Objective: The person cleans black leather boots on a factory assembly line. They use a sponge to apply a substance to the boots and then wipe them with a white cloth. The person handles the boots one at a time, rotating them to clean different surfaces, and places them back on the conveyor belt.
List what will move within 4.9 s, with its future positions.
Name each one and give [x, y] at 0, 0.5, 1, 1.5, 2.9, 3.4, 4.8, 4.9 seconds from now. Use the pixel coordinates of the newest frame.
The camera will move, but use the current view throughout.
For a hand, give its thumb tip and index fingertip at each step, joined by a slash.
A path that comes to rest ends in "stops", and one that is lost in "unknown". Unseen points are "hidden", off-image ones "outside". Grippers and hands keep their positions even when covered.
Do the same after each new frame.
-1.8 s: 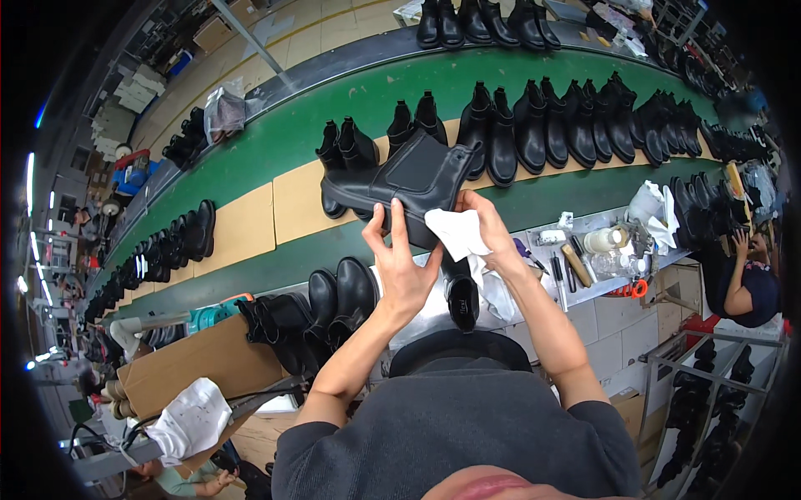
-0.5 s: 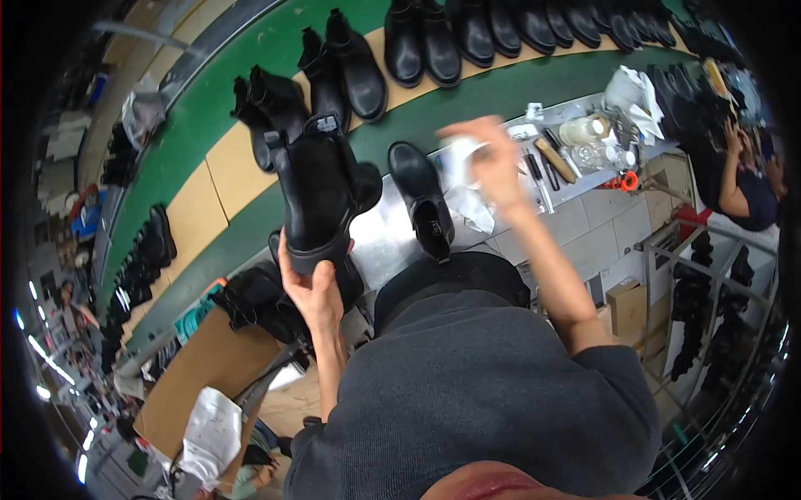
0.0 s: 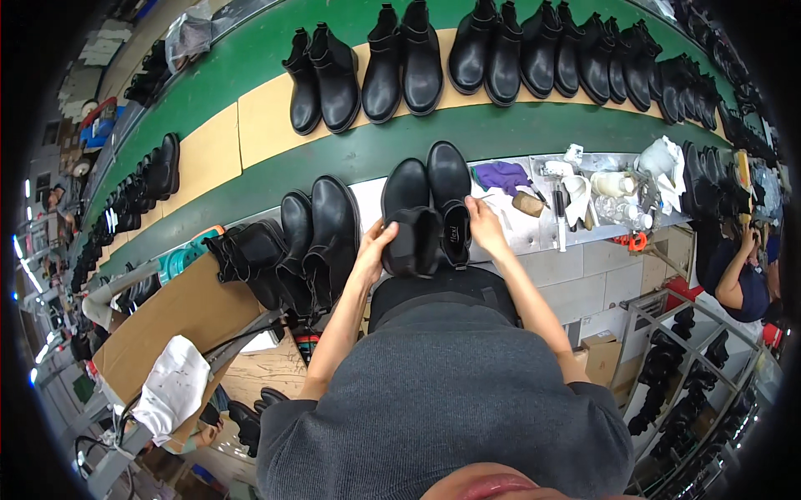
black leather ankle boot: [408, 219] [427, 152] [366, 200] [379, 242] [382, 211] [375, 200] [167, 151] [172, 159]
black leather ankle boot: [451, 200] [479, 157] [475, 182] [477, 218] [467, 198] [428, 188] [186, 145] [189, 150]
left hand: [393, 223]/[396, 216] [405, 147]/[430, 158] [344, 209]/[371, 186] [347, 186]/[387, 188] [387, 163]/[369, 165] [418, 238]/[373, 204] [178, 196]/[155, 196] [166, 217]/[145, 213]
right hand: [469, 197]/[471, 199] [500, 143]/[478, 150] [500, 171]/[471, 161] [490, 171]/[462, 168] [443, 145]/[470, 155] [444, 190]/[440, 197] outside outside

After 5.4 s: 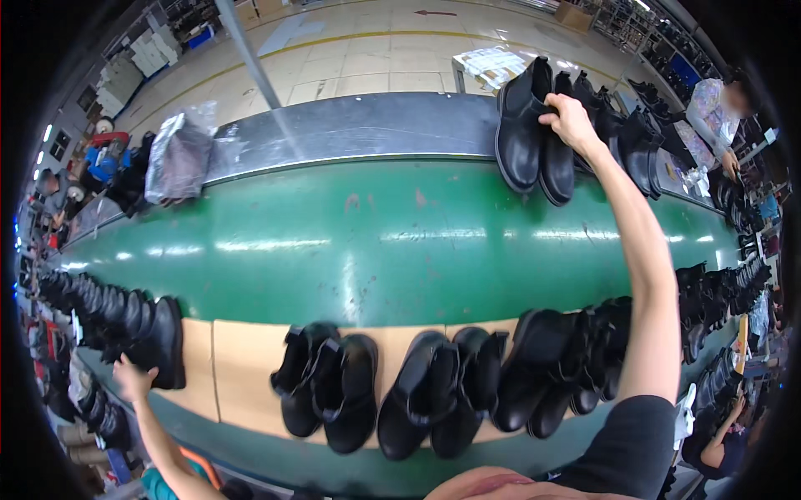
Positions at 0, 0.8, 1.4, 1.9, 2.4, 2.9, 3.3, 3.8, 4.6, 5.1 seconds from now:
black leather ankle boot: [521, 127] outside outside outside outside outside outside outside outside outside
black leather ankle boot: [558, 147] outside [470, 492] outside outside outside outside outside outside outside
left hand: [152, 377]/[120, 352] outside/[392, 485] outside outside outside outside outside outside outside outside
right hand: [545, 116]/[551, 104] outside outside outside outside outside outside outside outside/[569, 499] [605, 488]/[608, 487]

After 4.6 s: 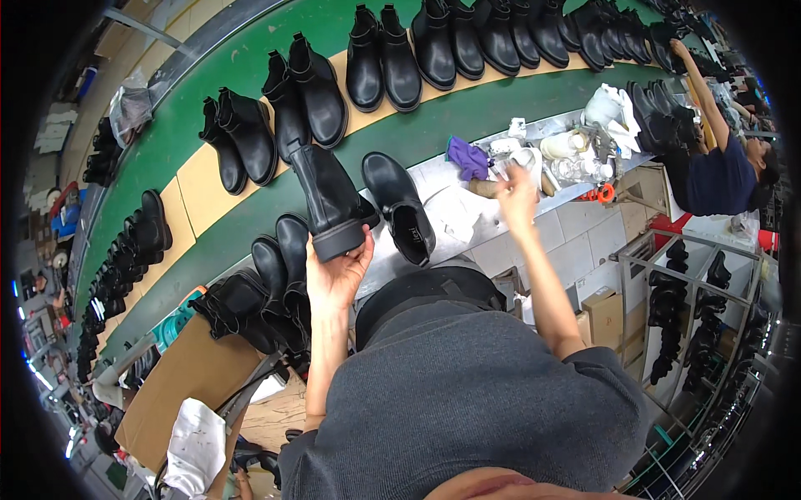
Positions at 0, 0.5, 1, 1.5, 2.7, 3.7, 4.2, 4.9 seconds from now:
black leather ankle boot: [330, 200] [340, 181] [331, 182] [337, 179] [309, 174] [358, 223] [347, 229] [326, 248]
black leather ankle boot: [398, 207] [398, 207] [398, 207] [398, 207] [398, 207] [398, 207] [399, 205] [424, 191]
white cloth with a trailing strip: [527, 165] [540, 174] [541, 180] [518, 153] [343, 207] [519, 181] stops
left hand: [309, 231]/[347, 223] [310, 214]/[338, 215] [306, 212]/[330, 207] [314, 216]/[325, 209] [281, 226]/[292, 205] [327, 240]/[330, 235] [342, 201]/[311, 185] [323, 205]/[330, 183]
right hand: [499, 180]/[508, 168] [555, 165]/[557, 161] [542, 172]/[551, 158] [505, 138]/[501, 111] [339, 193]/[328, 164] [464, 162]/[476, 133] [383, 189]/[391, 142] [407, 143]/[375, 151]

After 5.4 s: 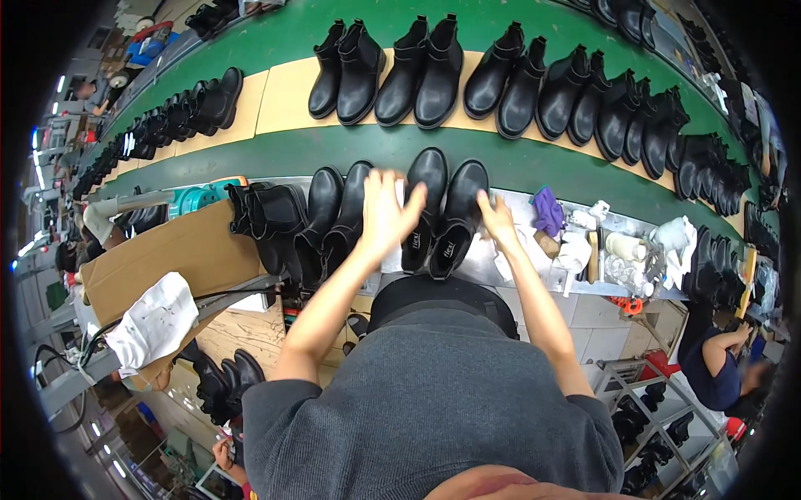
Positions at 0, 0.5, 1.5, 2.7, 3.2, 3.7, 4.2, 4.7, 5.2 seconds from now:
black leather ankle boot: [423, 206] [302, 121] [237, 86] stops
black leather ankle boot: [459, 219] [357, 137] [257, 82] stops
black leather ankle boot: [358, 74] [358, 74] [356, 74] [412, 199] [459, 209] [443, 204] [439, 206] [434, 205] [416, 193]
black leather ankle boot: [325, 72] [325, 72] [326, 84] [453, 197] [489, 183] [494, 202] [489, 205] [490, 209] [478, 272]
left hand: [430, 197]/[403, 177] [314, 173]/[303, 166] [348, 50]/[346, 49] [386, 174]/[405, 191] [374, 181]/[421, 195] [381, 187]/[420, 195] [391, 184]/[432, 194] [389, 187]/[420, 197] [504, 268]/[500, 240]
right hand: [476, 192]/[496, 194] [471, 178]/[468, 170] [482, 169]/[484, 160] [471, 190]/[464, 198] [495, 210]/[475, 203] [509, 198]/[491, 197] [515, 203]/[493, 202] [496, 213]/[481, 208] [478, 267]/[471, 249]

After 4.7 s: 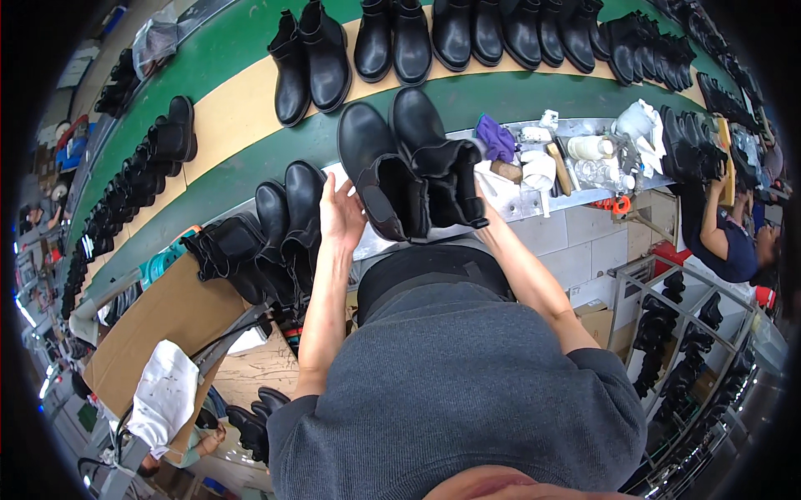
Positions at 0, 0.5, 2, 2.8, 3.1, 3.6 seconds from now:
black leather ankle boot: [379, 172] [359, 169] stops
black leather ankle boot: [436, 156] [443, 220] [450, 196] [444, 189] [448, 186] [453, 192]
white cloth with a trailing strip: [538, 172] [538, 172] [538, 172] [538, 172] [521, 166] [524, 117]
left hand: [327, 172]/[364, 170] [463, 206]/[452, 180] [459, 145]/[449, 149] [458, 156]/[452, 146] [452, 174]/[468, 145] [459, 180]/[475, 155]
right hand: [443, 158]/[427, 158] [441, 216]/[429, 201] [567, 167]/[566, 167] [550, 176]/[552, 172] [542, 185]/[549, 173] [553, 184]/[557, 168]

